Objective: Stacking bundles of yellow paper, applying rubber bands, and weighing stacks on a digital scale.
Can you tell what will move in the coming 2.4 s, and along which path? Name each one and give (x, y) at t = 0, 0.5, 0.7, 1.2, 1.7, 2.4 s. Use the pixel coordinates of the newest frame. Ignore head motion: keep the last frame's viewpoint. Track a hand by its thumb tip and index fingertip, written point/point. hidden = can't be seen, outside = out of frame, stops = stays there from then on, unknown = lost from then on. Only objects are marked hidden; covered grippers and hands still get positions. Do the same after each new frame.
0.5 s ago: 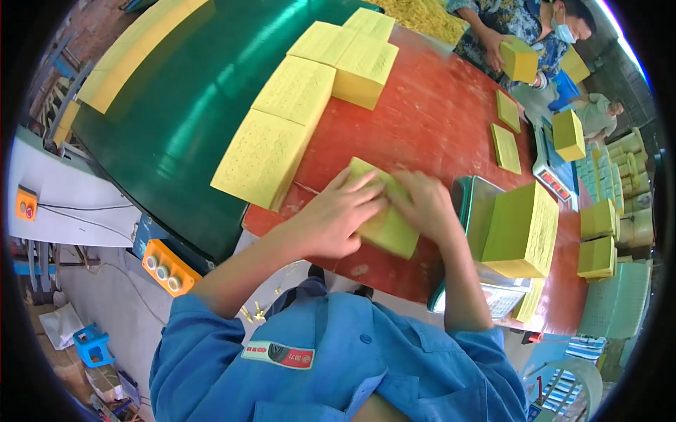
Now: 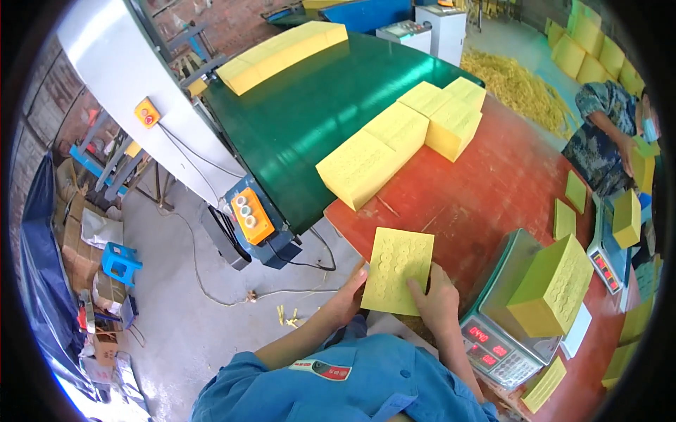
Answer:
yellow paper bundle: (398, 271) (412, 282) (539, 249) (585, 258) (582, 260) (580, 251)
left hand: (363, 271)/(368, 260) (369, 299)/(381, 277) (487, 252)/(501, 233) (602, 238)/(585, 234) (592, 238)/(575, 232) (553, 230)/(548, 225)
right hand: (412, 283)/(428, 267) (457, 312)/(478, 274) (579, 291)/(567, 262) (604, 278)/(594, 267) (597, 288)/(591, 273) (594, 300)/(586, 277)

